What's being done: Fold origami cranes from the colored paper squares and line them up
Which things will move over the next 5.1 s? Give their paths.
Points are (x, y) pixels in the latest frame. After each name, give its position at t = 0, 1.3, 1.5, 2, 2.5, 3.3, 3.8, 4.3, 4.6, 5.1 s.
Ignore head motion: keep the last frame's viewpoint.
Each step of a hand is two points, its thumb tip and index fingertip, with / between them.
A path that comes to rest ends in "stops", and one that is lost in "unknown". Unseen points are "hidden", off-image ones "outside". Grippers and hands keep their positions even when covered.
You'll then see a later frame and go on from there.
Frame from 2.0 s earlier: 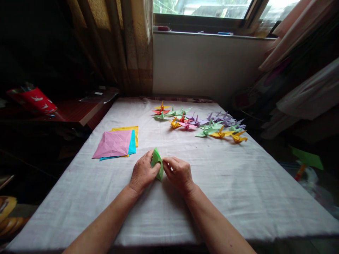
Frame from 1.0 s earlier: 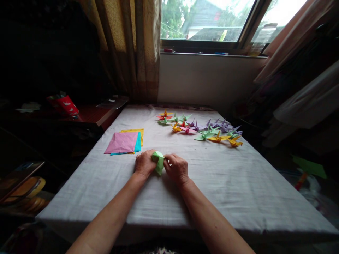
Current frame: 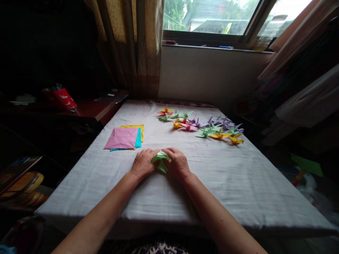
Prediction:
green origami paper: (161, 160) (163, 165) (163, 162) (167, 158) stops
left hand: (157, 160)/(161, 151) (161, 157)/(161, 159) (163, 154)/(164, 157) (160, 154)/(162, 156) (163, 158)/(167, 153) (163, 160)/(166, 154) (162, 160)/(165, 151) (162, 160)/(165, 151) (163, 159)/(165, 150) (157, 156)/(160, 147)
right hand: (165, 158)/(161, 152) (165, 160)/(166, 159) (165, 151)/(164, 152) (170, 146)/(170, 151) (173, 148)/(173, 150) (174, 147)/(174, 142) (174, 152)/(175, 144) (176, 174)/(170, 160) (172, 162)/(169, 151) (175, 168)/(172, 155)

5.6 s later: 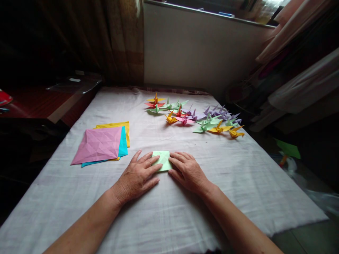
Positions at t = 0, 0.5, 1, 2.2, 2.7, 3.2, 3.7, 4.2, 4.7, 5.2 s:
green origami paper: (162, 160) (160, 160) (158, 161) (161, 161) (158, 163) (155, 163) (159, 161) (160, 162) stops
left hand: (157, 177)/(162, 166) (154, 170)/(157, 167) (154, 171)/(153, 170) (152, 167)/(155, 156) (151, 162)/(152, 159) (142, 164)/(150, 164) (155, 170)/(158, 170) (154, 163)/(153, 161) (155, 165)/(159, 163) (152, 164)/(158, 164)
right hand: (170, 170)/(167, 160) (169, 169)/(166, 167) (165, 162)/(165, 164) (171, 162)/(170, 162) (167, 163)/(166, 166) (158, 177)/(159, 163) (168, 169)/(162, 167) (167, 166)/(165, 164) (163, 165)/(166, 166) (170, 165)/(172, 168)

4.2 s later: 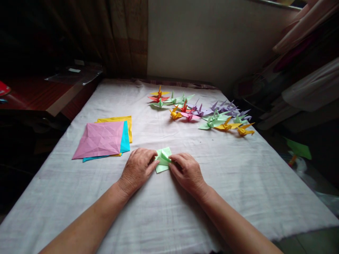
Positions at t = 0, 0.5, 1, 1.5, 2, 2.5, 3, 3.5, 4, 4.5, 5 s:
left hand: (157, 160)/(156, 158) (158, 162)/(162, 160) (155, 161)/(161, 161) (167, 179)/(171, 162) (163, 177)/(165, 161) (161, 168)/(164, 162) (157, 169)/(163, 160) (158, 161)/(163, 155) (156, 157)/(160, 148) (159, 169)/(167, 161) (162, 170)/(163, 164)
right hand: (171, 163)/(168, 161) (167, 162)/(169, 163) (173, 163)/(176, 165) (173, 162)/(175, 164) (176, 161)/(173, 159) (170, 169)/(169, 162) (169, 164)/(168, 164) (174, 160)/(170, 161) (176, 158)/(173, 151) (180, 166)/(173, 157) (172, 165)/(171, 161)

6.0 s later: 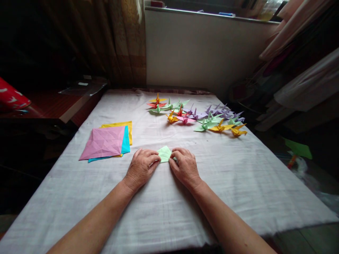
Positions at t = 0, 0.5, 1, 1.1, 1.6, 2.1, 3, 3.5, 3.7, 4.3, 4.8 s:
green origami paper: (165, 155) (165, 154) (164, 156) (164, 157) (165, 160) (164, 160) (163, 157) (164, 158) (165, 157) (170, 164) (167, 164)
left hand: (158, 161)/(161, 162) (159, 162)/(160, 160) (157, 159)/(160, 159) (156, 157)/(159, 157) (162, 167)/(166, 162) (162, 167)/(166, 166) (163, 168)/(166, 168) (164, 170)/(166, 168) (164, 171)/(166, 169) (161, 160)/(164, 163) (167, 174)/(167, 175)
right hand: (171, 158)/(171, 159) (175, 157)/(174, 157) (169, 150)/(161, 148) (171, 150)/(165, 149) (176, 161)/(168, 159) (171, 159)/(169, 159) (166, 154)/(168, 153) (166, 153)/(160, 150) (168, 151)/(161, 151) (177, 163)/(171, 163) (174, 169)/(171, 169)

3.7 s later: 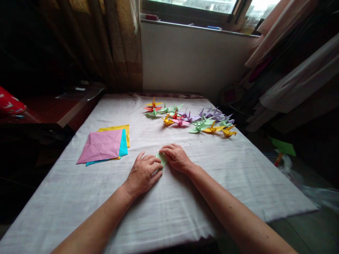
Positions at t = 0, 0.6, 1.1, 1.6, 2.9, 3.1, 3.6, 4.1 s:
green origami paper: (162, 159) (166, 165) (164, 165) (163, 164) (163, 163) (163, 163) (167, 162) (167, 158)
left hand: (160, 172)/(162, 170) (157, 162)/(161, 164) (164, 175)/(164, 175) (159, 170)/(162, 167) (158, 171)/(159, 171) (158, 168)/(160, 167) (167, 170)/(162, 155) (165, 160)/(161, 150)
right hand: (164, 153)/(158, 153) (173, 164)/(168, 164) (170, 170)/(167, 169) (169, 164)/(169, 165) (171, 170)/(170, 166) (169, 169)/(166, 162) (173, 162)/(170, 163) (173, 157)/(172, 161)

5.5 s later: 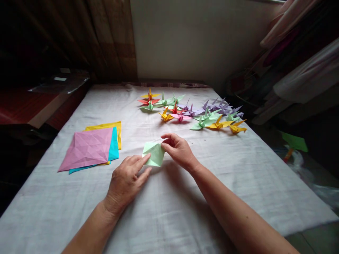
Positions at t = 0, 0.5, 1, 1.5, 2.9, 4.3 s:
green origami paper: (154, 154) (147, 155) (147, 156) (144, 159) (140, 158) (137, 160)
left hand: (149, 167)/(151, 156) (146, 164)/(147, 163) (143, 164)/(142, 167) (136, 153)/(133, 155) (134, 154)/(132, 151) (131, 151)/(134, 148)
right hand: (162, 146)/(160, 140) (164, 146)/(160, 145) (162, 166)/(154, 160) (157, 168)/(153, 163) (143, 150)/(146, 148) (144, 156)/(141, 154)

